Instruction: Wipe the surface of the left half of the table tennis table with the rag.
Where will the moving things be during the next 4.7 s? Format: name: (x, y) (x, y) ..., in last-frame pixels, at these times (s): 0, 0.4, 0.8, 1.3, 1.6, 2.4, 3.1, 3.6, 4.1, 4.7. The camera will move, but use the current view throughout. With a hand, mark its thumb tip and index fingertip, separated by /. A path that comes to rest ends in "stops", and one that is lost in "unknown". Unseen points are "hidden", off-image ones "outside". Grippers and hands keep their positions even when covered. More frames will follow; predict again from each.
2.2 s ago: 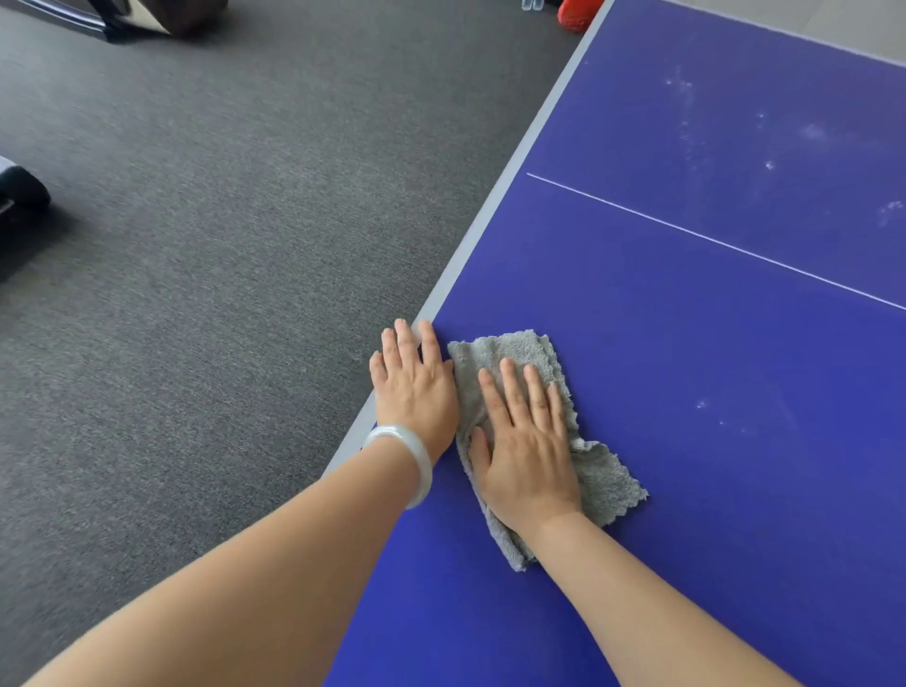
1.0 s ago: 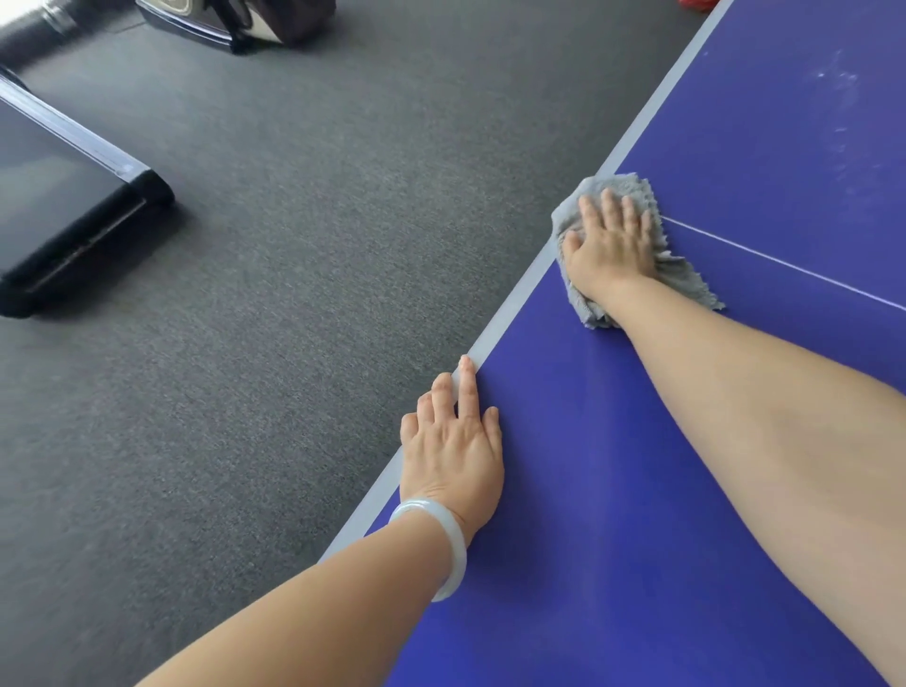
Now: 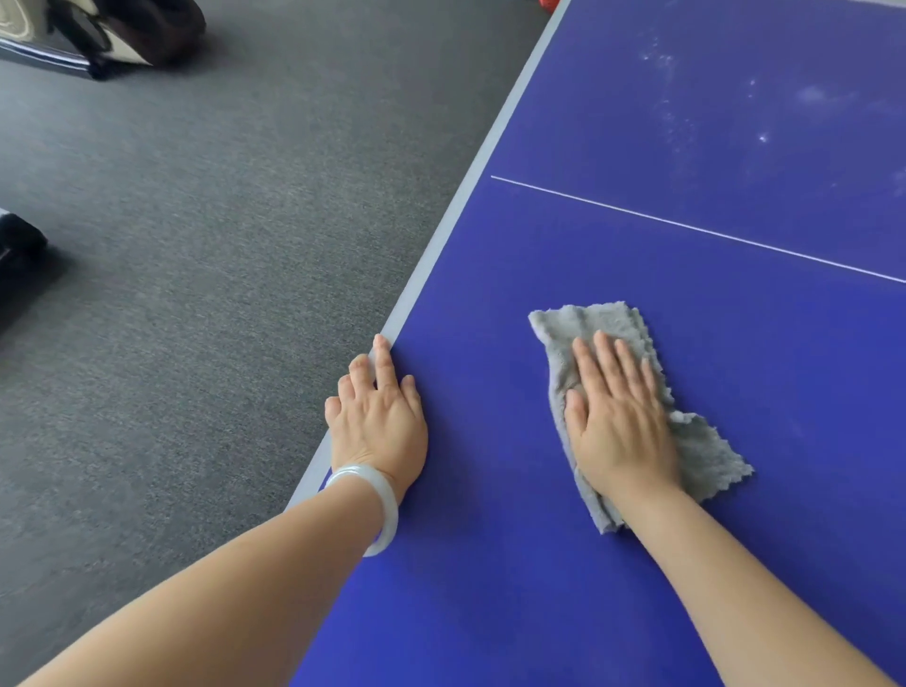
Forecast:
gray cleaning rag: (626, 411) (584, 544) (676, 478) (746, 462) outside (661, 319) (782, 462) outside outside outside
left hand: (403, 376)/(372, 337) (398, 375)/(375, 338) (556, 451)/(544, 393) (621, 463)/(611, 398) (624, 465)/(610, 402) (620, 465)/(608, 400) (619, 464)/(605, 401) (617, 463)/(608, 402) (608, 467)/(601, 413) outside/(801, 612)
right hand: (579, 389)/(587, 341) (530, 529)/(527, 460) (626, 446)/(641, 390) (698, 417)/(746, 376) (868, 450)/(893, 409) (623, 297)/(632, 258) (735, 420)/(777, 386) outside outside outside

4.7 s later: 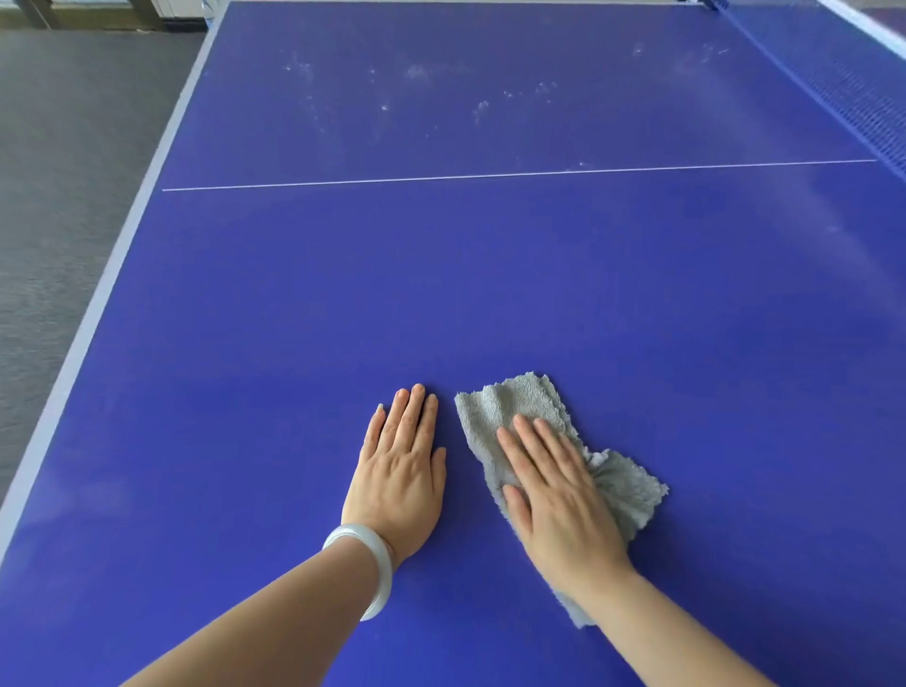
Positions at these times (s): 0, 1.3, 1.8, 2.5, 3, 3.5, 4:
gray cleaning rag: (555, 482) (764, 428) (784, 441) (814, 318) (784, 300) (650, 258) (581, 235)
left hand: (435, 446)/(427, 391) (441, 452)/(437, 416) (618, 360)/(600, 318) (621, 354)/(596, 314) (603, 321)/(576, 287) (605, 322)/(583, 293) (607, 309)/(583, 273)
right hand: (514, 480)/(513, 429) (731, 408)/(725, 372) (753, 451)/(720, 411) (786, 294)/(787, 276) (755, 286)/(756, 264) (626, 261)/(601, 238) (556, 239)/(537, 215)

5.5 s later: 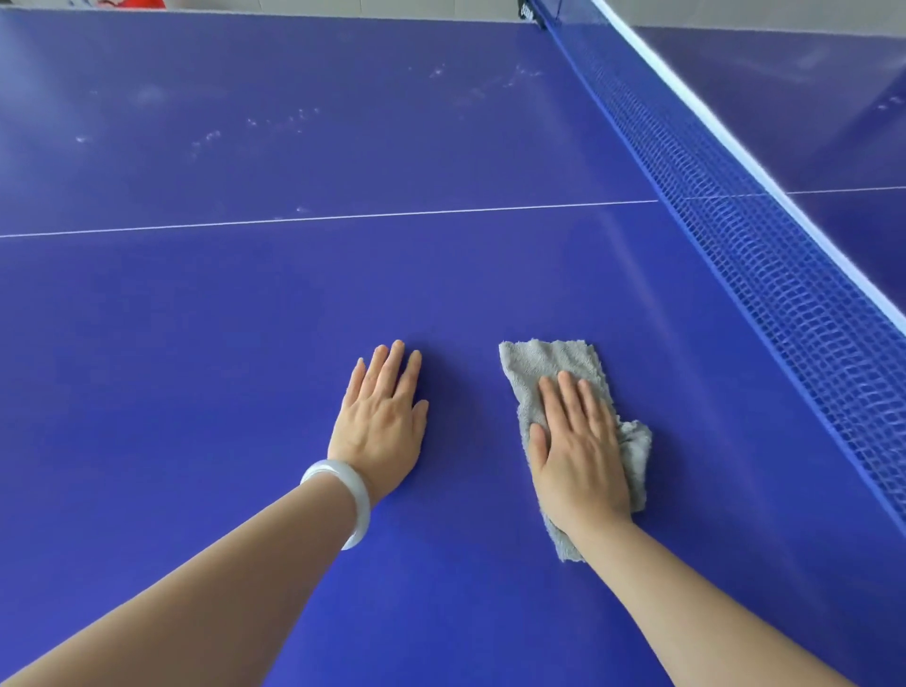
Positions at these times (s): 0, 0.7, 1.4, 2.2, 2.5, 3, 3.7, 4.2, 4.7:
gray cleaning rag: (573, 439) (535, 379) (535, 367) (546, 347) (547, 342) (502, 286) (564, 250) (468, 263) (613, 281)
left hand: (418, 394)/(409, 346) (428, 384)/(416, 335) (426, 382)/(415, 333) (461, 332)/(452, 292) (463, 324)/(453, 284) (463, 323)/(453, 285) (463, 326)/(444, 286) (459, 331)/(444, 289) (458, 329)/(441, 293)
right hand: (542, 422)/(552, 382) (500, 361)/(517, 325) (500, 339)/(481, 310) (528, 319)/(542, 280) (536, 323)/(512, 291) (476, 268)/(463, 240) (545, 224)/(552, 201) (443, 243)/(440, 220) (597, 256)/(612, 241)

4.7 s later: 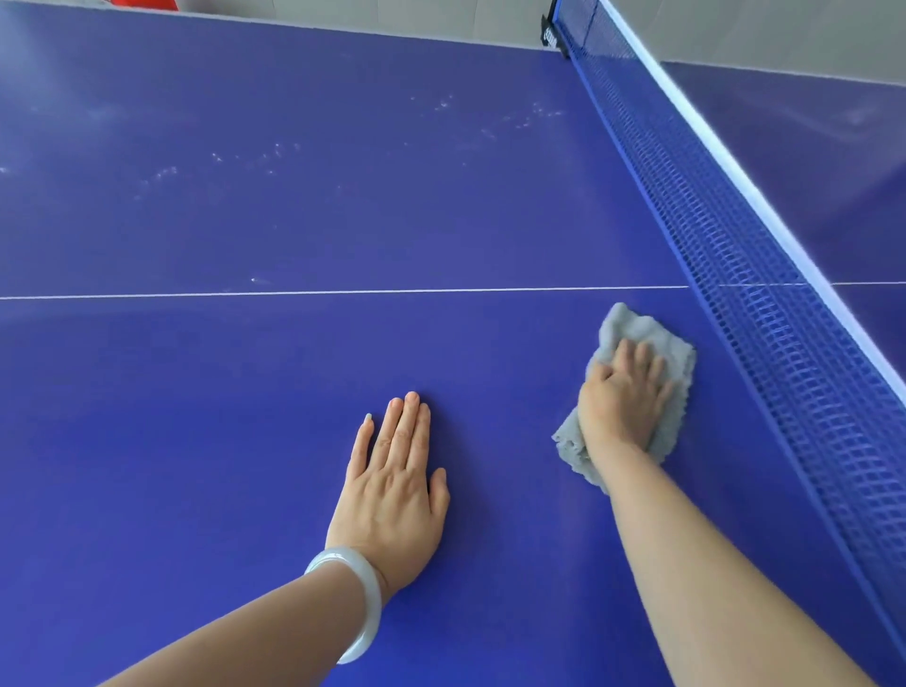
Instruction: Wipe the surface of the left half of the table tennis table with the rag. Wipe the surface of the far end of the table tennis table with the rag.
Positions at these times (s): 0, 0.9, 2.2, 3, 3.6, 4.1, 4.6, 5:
gray cleaning rag: (630, 397) (774, 633) outside outside outside outside hidden hidden
left hand: (432, 469)/(416, 409) (431, 464)/(418, 405) outside outside outside outside unknown
right hand: (613, 366)/(632, 343) (779, 600)/(775, 537) outside outside outside outside unknown

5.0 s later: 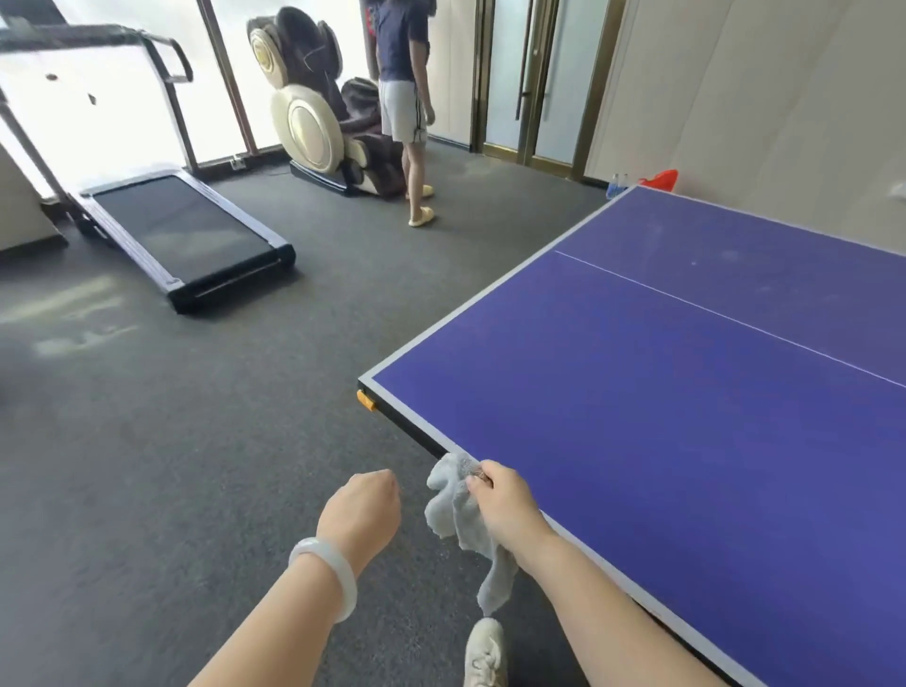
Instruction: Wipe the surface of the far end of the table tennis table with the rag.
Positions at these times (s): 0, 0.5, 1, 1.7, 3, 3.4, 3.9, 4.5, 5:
gray cleaning rag: (467, 521) (400, 378) (375, 315) (446, 293) (592, 224) (610, 213) (614, 205) (603, 231) (608, 234)
left hand: (381, 486)/(383, 504) (360, 370)/(365, 386) (347, 296)/(354, 308) (427, 252)/(433, 263) (593, 223)/(600, 229) (618, 210)/(622, 205) (636, 197)/(634, 197) (635, 214)/(640, 221) (629, 216)/(636, 222)
right hand: (472, 478)/(477, 498) (401, 355)/(407, 356) (387, 300)/(382, 303) (465, 281)/(457, 288) (609, 214)/(610, 216) (606, 215)/(624, 224) (610, 213)/(607, 214) (612, 231)/(623, 236) (607, 233)/(622, 238)

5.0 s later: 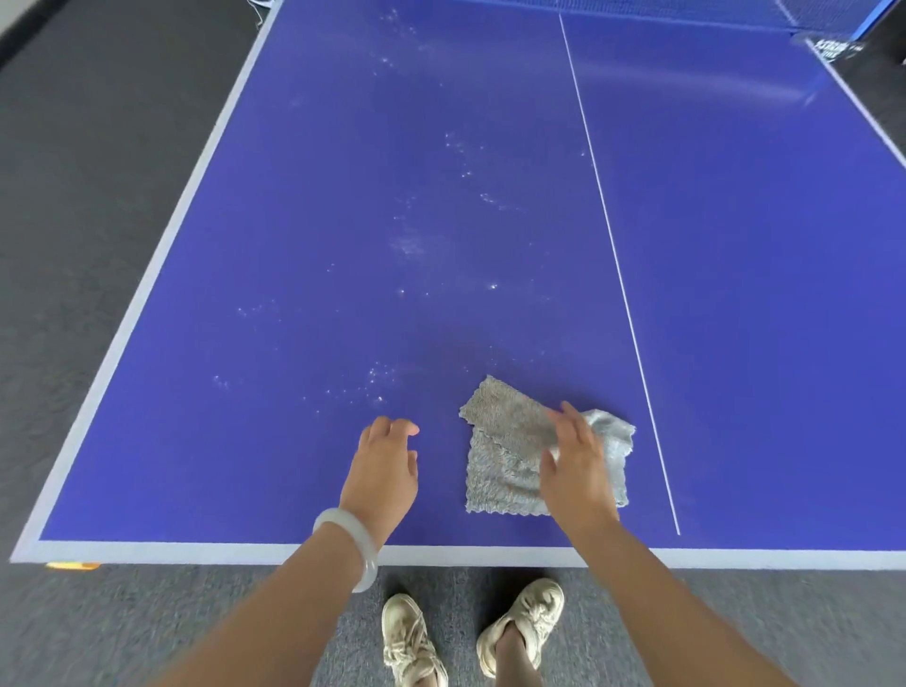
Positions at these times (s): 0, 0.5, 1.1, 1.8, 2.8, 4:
gray cleaning rag: (535, 450) (559, 458) (584, 464) (585, 443) (642, 479) (455, 493)
left hand: (407, 444)/(413, 421) (487, 436)/(476, 410) (501, 431)/(499, 437) (373, 462)/(384, 430) (376, 454)/(385, 420) (255, 435)/(246, 401)
right hand: (548, 450)/(548, 408) (640, 472)/(645, 458) (678, 462)/(692, 472) (538, 430)/(550, 390) (619, 445)/(623, 408) (414, 494)/(435, 445)

